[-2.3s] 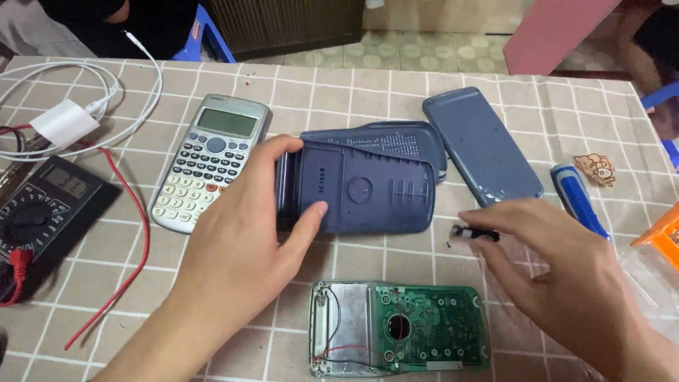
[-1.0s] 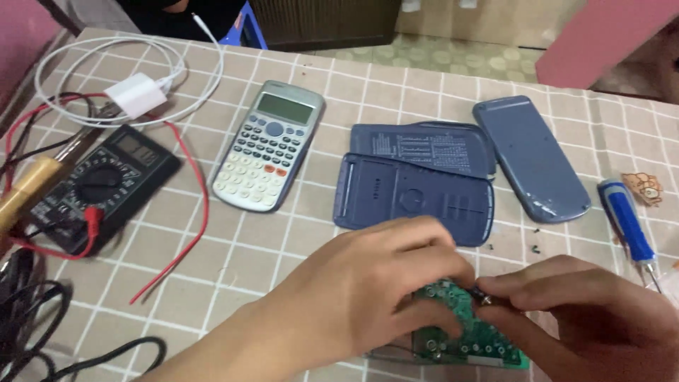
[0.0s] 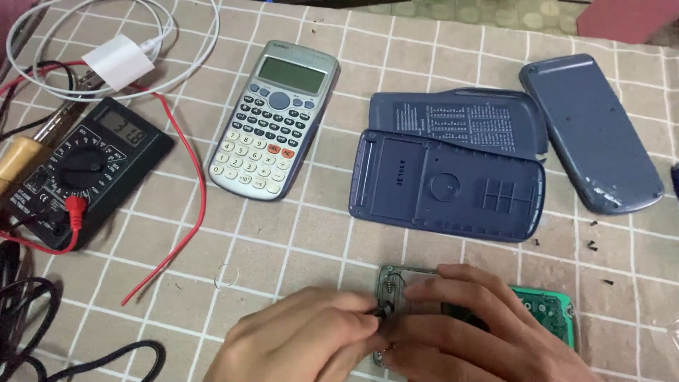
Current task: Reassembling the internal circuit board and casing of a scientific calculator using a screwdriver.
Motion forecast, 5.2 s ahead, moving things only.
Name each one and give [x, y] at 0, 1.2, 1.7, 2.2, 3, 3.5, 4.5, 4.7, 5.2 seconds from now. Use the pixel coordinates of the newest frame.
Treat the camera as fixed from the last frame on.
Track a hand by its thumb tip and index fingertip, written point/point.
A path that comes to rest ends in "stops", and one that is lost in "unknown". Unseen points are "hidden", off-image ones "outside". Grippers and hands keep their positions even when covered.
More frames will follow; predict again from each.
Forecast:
calculator body with green circuit board: [474, 315] [476, 318] [477, 316] [478, 310] [479, 313] [482, 320] [476, 303] [475, 300] [471, 308]
black AAA battery: [381, 314] [389, 318] [392, 311] [393, 306] [393, 307] [394, 322] [395, 295] stops
left hand: [387, 321]/[373, 327] [375, 342]/[387, 339] [367, 341]/[394, 331] [372, 343]/[394, 329] [378, 336]/[396, 330] [383, 343]/[410, 276] [360, 302]/[416, 269] [363, 308]/[415, 268] [393, 320]/[418, 270]
right hand: outside/[378, 349] outside/[381, 355] outside/[393, 370] outside/[398, 378] outside/[411, 381] outside unknown

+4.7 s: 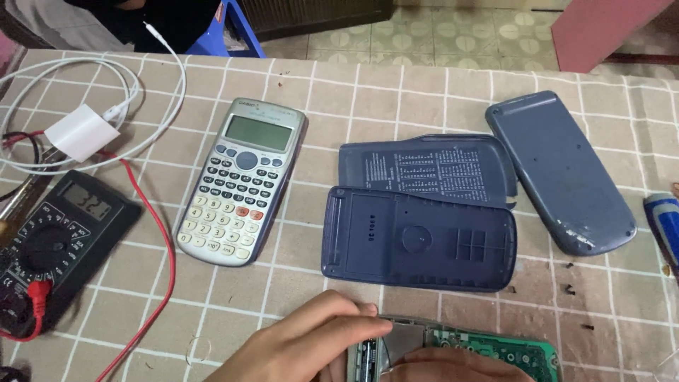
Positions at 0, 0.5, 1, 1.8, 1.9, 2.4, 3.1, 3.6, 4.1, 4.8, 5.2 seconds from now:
dark blue calculator back casing: [418, 240] [418, 240] [418, 240] [418, 240] [418, 240] [418, 240] [423, 249] outside outside outside outside
calculator body with green circuit board: [454, 357] [453, 363] [462, 377] [441, 362] [459, 367] outside outside outside hidden hidden hidden
black AAA battery: [367, 360] [367, 366] [368, 365] [361, 350] [365, 347] [374, 371] [379, 378] hidden hidden hidden hidden
left hand: [339, 376]/[390, 329] outside/[393, 331] outside/[399, 334] [364, 351]/[386, 326] [385, 380]/[387, 333] outside/[390, 342] [367, 260]/[366, 193] outside outside/[444, 380] outside/[427, 361] outside/[426, 357]
right hand: [399, 349]/[490, 355] outside outside unknown

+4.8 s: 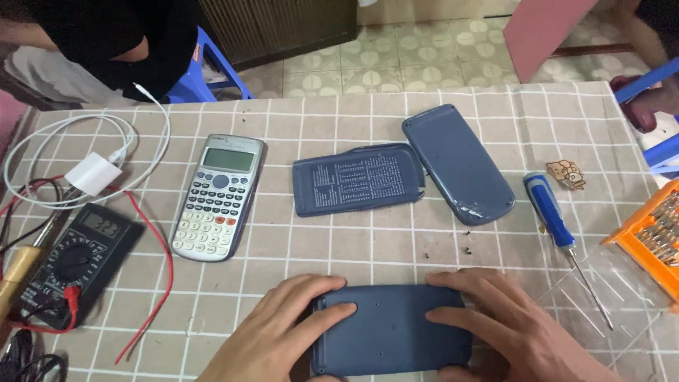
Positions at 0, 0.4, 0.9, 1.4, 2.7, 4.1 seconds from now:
dark blue calculator back casing: [390, 329] [384, 335] [380, 332] [383, 322] [394, 262] [380, 313]
left hand: [351, 374]/[357, 308] outside/[359, 307] [346, 379]/[354, 301] [338, 332]/[350, 296] [329, 255]/[333, 215] [329, 330]/[317, 311]
right hand: [439, 370]/[426, 320] [435, 374]/[421, 324] [438, 360]/[419, 326] [494, 270]/[489, 259] [396, 307]/[401, 221] [425, 322]/[421, 293]

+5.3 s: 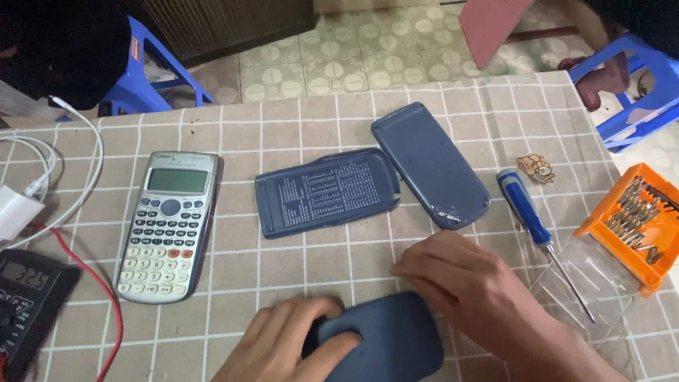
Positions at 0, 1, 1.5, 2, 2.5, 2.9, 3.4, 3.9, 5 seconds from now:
dark blue calculator back casing: [371, 342] [359, 336] [353, 338] [354, 337] [341, 347] [349, 345] [349, 326] [350, 327] [337, 326]
left hand: [343, 361]/[357, 337] [348, 375]/[347, 331] outside/[340, 313] [350, 367]/[338, 312] outside/[295, 304] [284, 356]/[303, 309] [286, 324]/[293, 298] [306, 341]/[303, 313] [366, 338]/[391, 315]
right hand: [408, 275]/[397, 273] [418, 276]/[403, 269] [420, 300]/[406, 288] [415, 302]/[400, 287] [418, 293]/[408, 278] [417, 305]/[401, 280] [420, 309]/[404, 281] [412, 328]/[396, 291] [417, 275]/[401, 264]

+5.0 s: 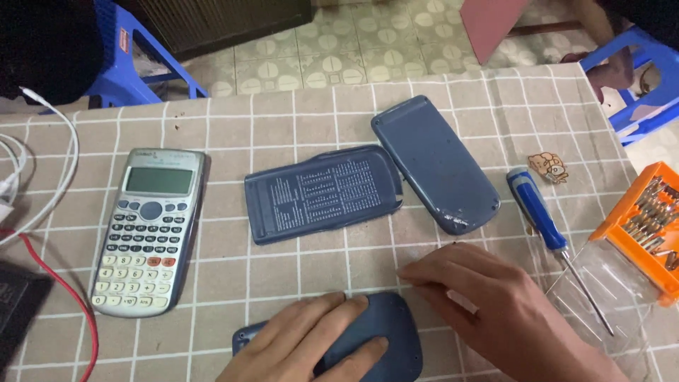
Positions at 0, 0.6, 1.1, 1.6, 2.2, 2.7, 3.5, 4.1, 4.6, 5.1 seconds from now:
dark blue calculator back casing: [331, 345] [330, 333] [325, 321] [335, 324] [328, 334] [326, 344] [321, 335] [321, 334] [322, 335] [319, 341]
blue-handled screwdriver: [539, 213] [539, 213] [539, 213] [539, 213] [539, 213] [586, 199] [539, 271] [535, 277] [530, 286] [527, 322]
left hand: [363, 358]/[392, 333] [381, 334]/[357, 290] [351, 316]/[352, 287] [344, 326]/[351, 293] [377, 327]/[353, 289] [377, 335]/[357, 298] [374, 326]/[350, 288] [373, 326]/[350, 292] [375, 328]/[350, 290] [370, 348]/[378, 324]
right hand: [419, 287]/[402, 275] [419, 308]/[400, 267] [407, 313]/[387, 271] [399, 306]/[390, 266] [513, 215]/[518, 180] [568, 195]/[580, 139] [591, 255]/[556, 226] [565, 276]/[549, 232] [551, 313]/[548, 247] [453, 353]/[478, 324]

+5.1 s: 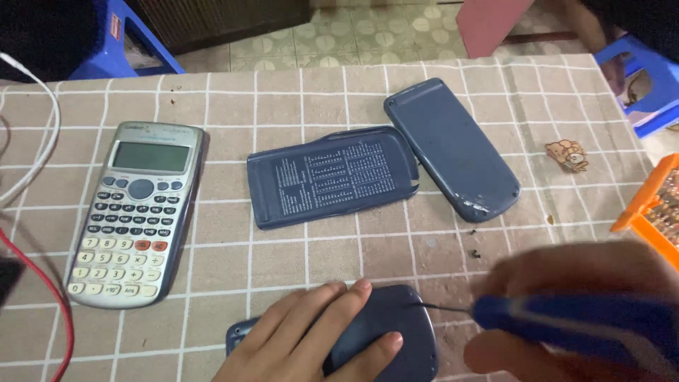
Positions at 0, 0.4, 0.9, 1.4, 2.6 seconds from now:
dark blue calculator back casing: [334, 341] [334, 358] [338, 353] [339, 344] [345, 348]
blue-handled screwdriver: [562, 320] [556, 332] [575, 325] [577, 333] [564, 369]
left hand: [391, 349]/[405, 320] [388, 358]/[404, 330] [395, 361]/[408, 323] [407, 353]/[415, 320] [399, 360]/[418, 328]
right hand: [480, 355]/[509, 323] [465, 334]/[597, 269] [646, 290]/[539, 276] [674, 328]/[522, 276] outside/[562, 320]

